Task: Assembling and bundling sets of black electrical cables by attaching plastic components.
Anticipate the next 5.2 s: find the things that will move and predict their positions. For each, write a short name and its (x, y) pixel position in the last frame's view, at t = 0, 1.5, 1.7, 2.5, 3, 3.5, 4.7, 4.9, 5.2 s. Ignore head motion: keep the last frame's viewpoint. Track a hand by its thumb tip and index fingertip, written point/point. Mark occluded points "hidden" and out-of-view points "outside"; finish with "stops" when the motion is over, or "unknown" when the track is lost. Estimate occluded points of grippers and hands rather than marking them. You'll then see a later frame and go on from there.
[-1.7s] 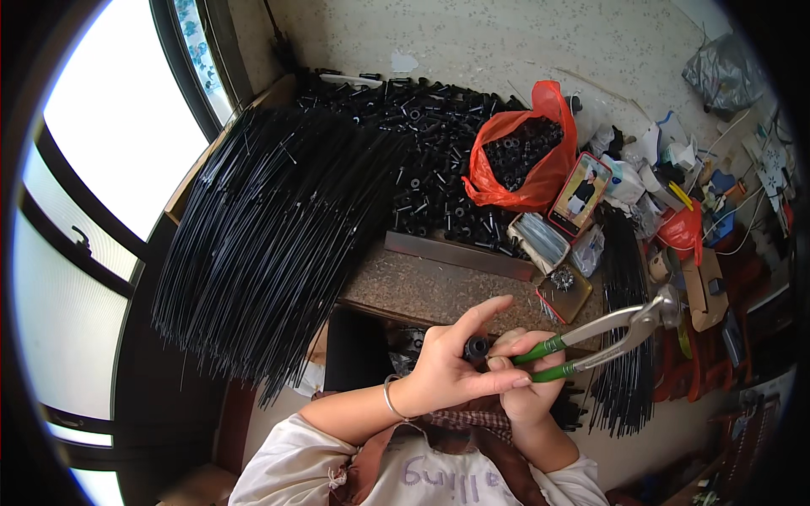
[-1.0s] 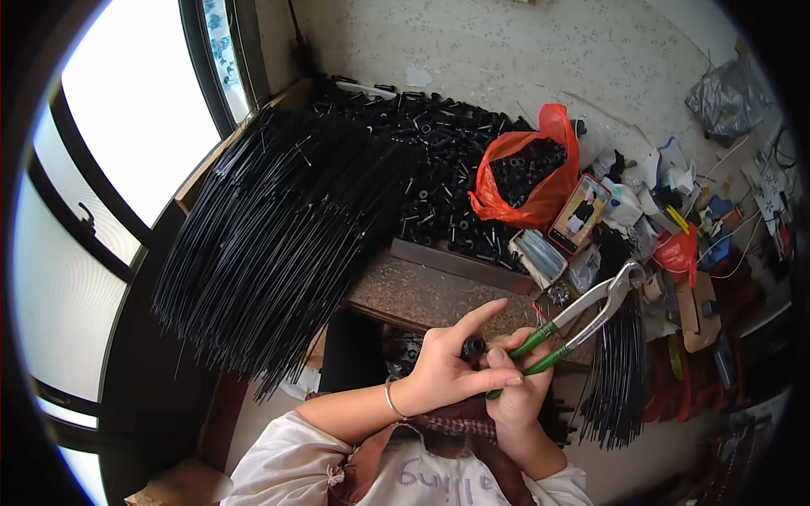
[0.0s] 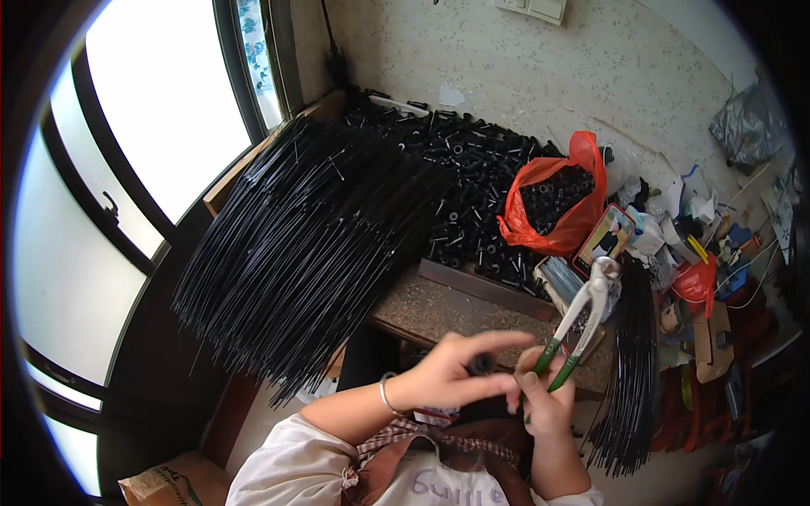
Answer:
green-handled pincers: (576, 326) (511, 336) (507, 340) (527, 342) stops
black plastic sleeve: (481, 364) (442, 318) (425, 329) hidden hidden hidden hidden hidden hidden
left hand: (524, 401)/(533, 339) (480, 333)/(482, 306) (462, 355)/(469, 333) (495, 258)/(509, 242) (506, 256)/(512, 248) (500, 260)/(502, 253) (479, 204)/(481, 199) (465, 258)/(465, 253) (347, 262)/(348, 256)
right hand: (532, 392)/(535, 371) (515, 379)/(525, 367) (504, 374)/(526, 367) (654, 391)/(671, 381) (550, 293)/(556, 278) (512, 276)/(515, 276) (500, 300)/(504, 293) (504, 268)/(505, 265) (531, 283)/(531, 277)

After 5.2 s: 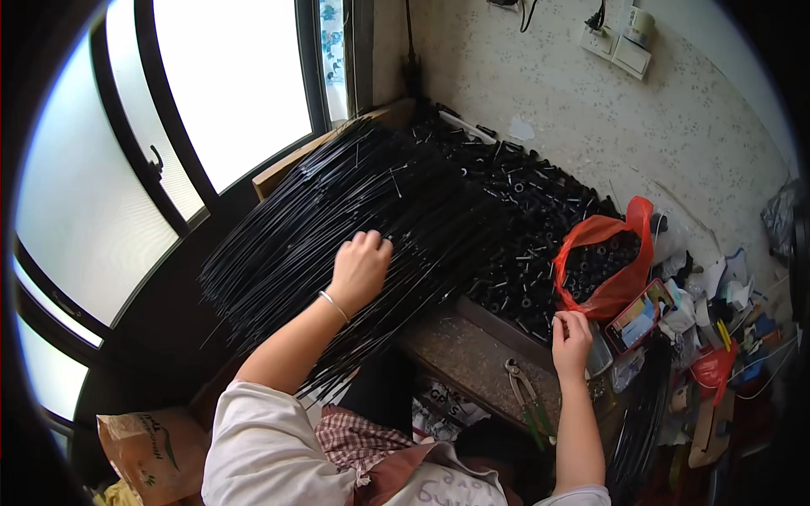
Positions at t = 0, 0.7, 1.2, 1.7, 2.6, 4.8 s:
bundle of thin black rods: hidden hidden (304, 230) (414, 75) (562, 243) (505, 377)
left hand: (390, 271)/(391, 265) (380, 238)/(376, 237) (346, 231)/(340, 228) (402, 127)/(395, 145) (566, 305)/(576, 305) (490, 420)/(514, 400)
right hand: (565, 333)/(567, 328) (548, 412)/(556, 395) (532, 414)/(542, 396) (534, 405)/(541, 390) (516, 391)/(508, 376) (623, 346)/(581, 324)

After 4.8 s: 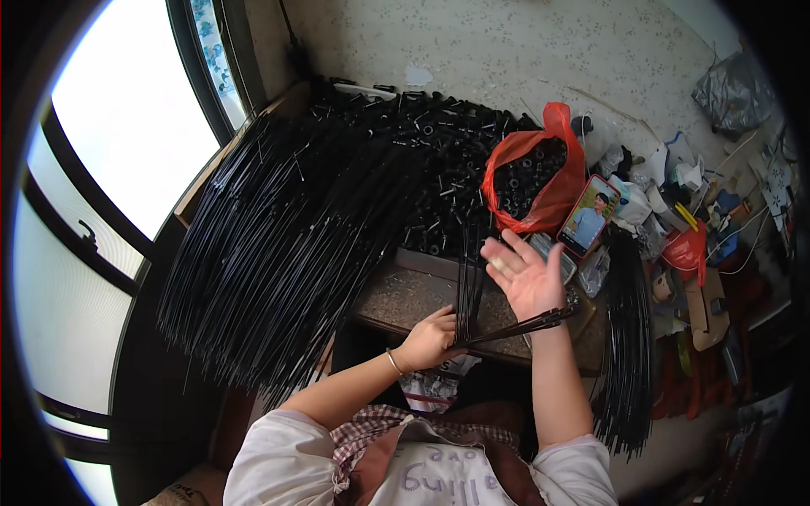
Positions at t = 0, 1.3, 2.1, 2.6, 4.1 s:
bundle of thin black rods: (466, 323) (457, 311) (458, 308) (462, 290) (462, 294)
thin metal wire: hidden hidden hidden (509, 307) (506, 330)
left hand: (469, 368)/(483, 341) (470, 385)/(485, 372) (483, 388)/(498, 377) (501, 337)/(507, 324) (513, 367)/(517, 347)
right hand: (570, 257)/(517, 248) (471, 374)/(466, 362) (541, 278)/(544, 278) (535, 327)/(528, 316) (527, 351)/(518, 332)

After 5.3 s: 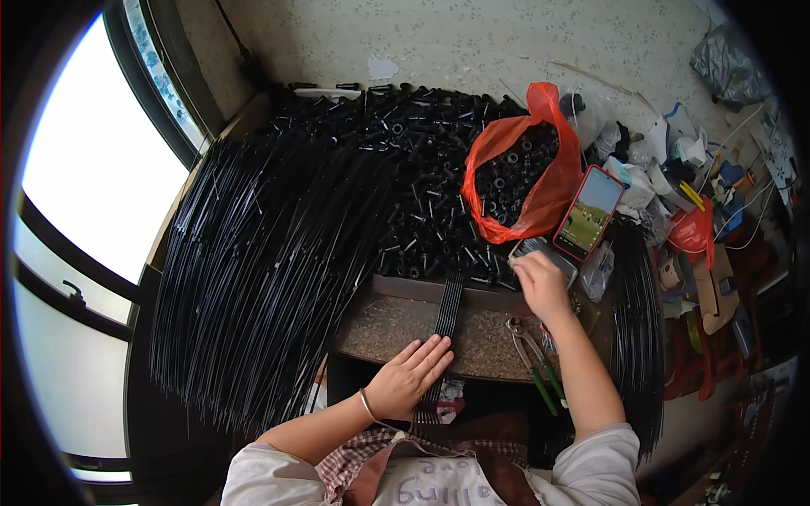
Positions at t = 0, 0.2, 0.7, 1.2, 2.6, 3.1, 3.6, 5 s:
bundle of thin black rods: (440, 348) (439, 361) (439, 363) (441, 360) (446, 358) (450, 348) (446, 367) (450, 367)
thin metal wire: (513, 259) (480, 285) (477, 292) (472, 286) (480, 288) hidden hidden hidden
left hand: (437, 396)/(458, 365) (439, 409)/(457, 369) (434, 412)/(459, 372) (439, 406)/(462, 369) (444, 410)/(469, 369) (450, 397)/(471, 356) (443, 406)/(464, 377) (447, 414)/(470, 375)
right hand: (526, 283)/(523, 277) (498, 309)/(492, 302) (505, 316)/(497, 309) (499, 308)/(491, 303) (507, 308)/(501, 306) (553, 266)/(558, 264) (502, 305)/(498, 301) (492, 299)/(488, 293)

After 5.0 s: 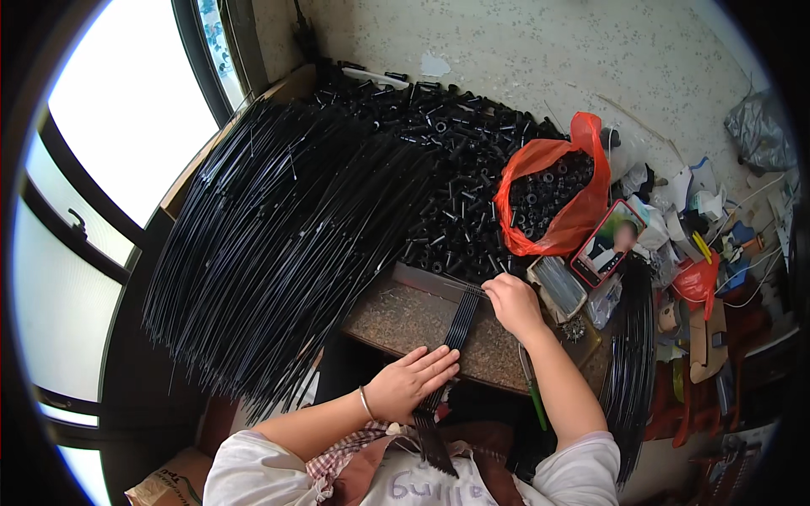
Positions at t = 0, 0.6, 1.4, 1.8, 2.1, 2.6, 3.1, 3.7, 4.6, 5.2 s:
bundle of thin black rods: (445, 364) (450, 372) (475, 323) (478, 356) (458, 386) (451, 400) (449, 399) (450, 402) (434, 428) (428, 441)
thin metal wire: (468, 287) hidden hidden hidden hidden (484, 362) (480, 352) (487, 353) (457, 354) (460, 366)
slim black plastic cap: hidden hidden hidden hidden hidden hidden hidden hidden (424, 324) (453, 352)
black plastic sleeve: hidden hidden hidden hidden hidden hidden (450, 164) (434, 220) (402, 324) (414, 340)
left hand: (435, 411)/(464, 375) (451, 403)/(468, 357) (469, 334)/(505, 328) (515, 343)/(514, 302) (484, 396)/(507, 371) (452, 175)/(455, 164) (469, 185)/(458, 172) (456, 250)/(454, 247) (442, 351)/(448, 336) (445, 371)/(455, 362)
right hand: (498, 306)/(496, 299) (548, 455)/(512, 436) (612, 301)/(592, 285) (475, 358)/(464, 351) (470, 378)/(457, 353) (480, 377)/(471, 372) (483, 367)/(474, 364) (489, 364)/(485, 362) (480, 370)/(478, 363) (475, 382)/(481, 375)

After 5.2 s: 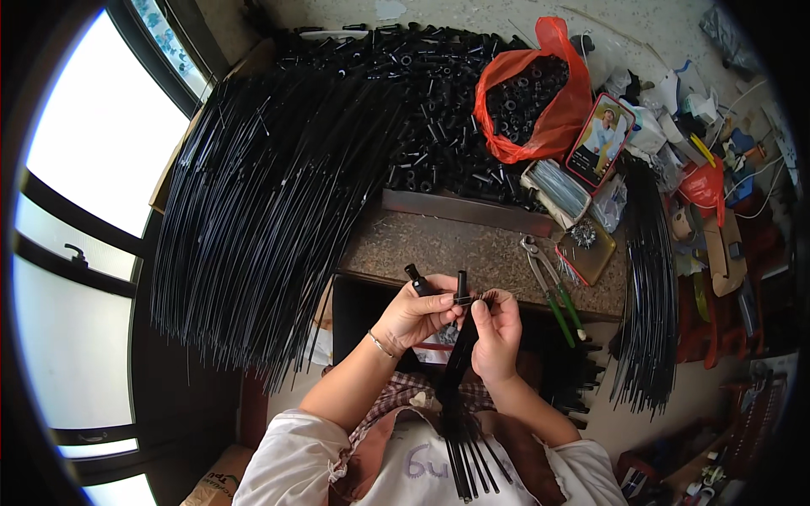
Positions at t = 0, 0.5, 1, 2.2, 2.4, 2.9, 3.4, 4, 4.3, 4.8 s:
black plastic sleeve: (419, 281) (418, 274) (414, 276) (420, 293) (412, 288) (413, 244) (459, 256) (453, 261) (458, 259) (451, 268)
left hand: (456, 308)/(465, 297) (455, 306)/(459, 293) (453, 301)/(455, 290) (456, 314)/(456, 302) (453, 319)/(455, 306) (465, 277)/(476, 261) (474, 288)/(483, 266) (470, 290)/(452, 274) (468, 285)/(448, 272) (463, 297)/(458, 289)
right hand: (490, 314)/(495, 306) (480, 317)/(486, 310) (477, 317)/(482, 309) (479, 318)/(465, 311) (473, 321)/(454, 316) (471, 321)/(464, 319) (472, 320)/(470, 321) (466, 313)/(465, 316) (464, 313)/(463, 318) (464, 322)/(460, 324)

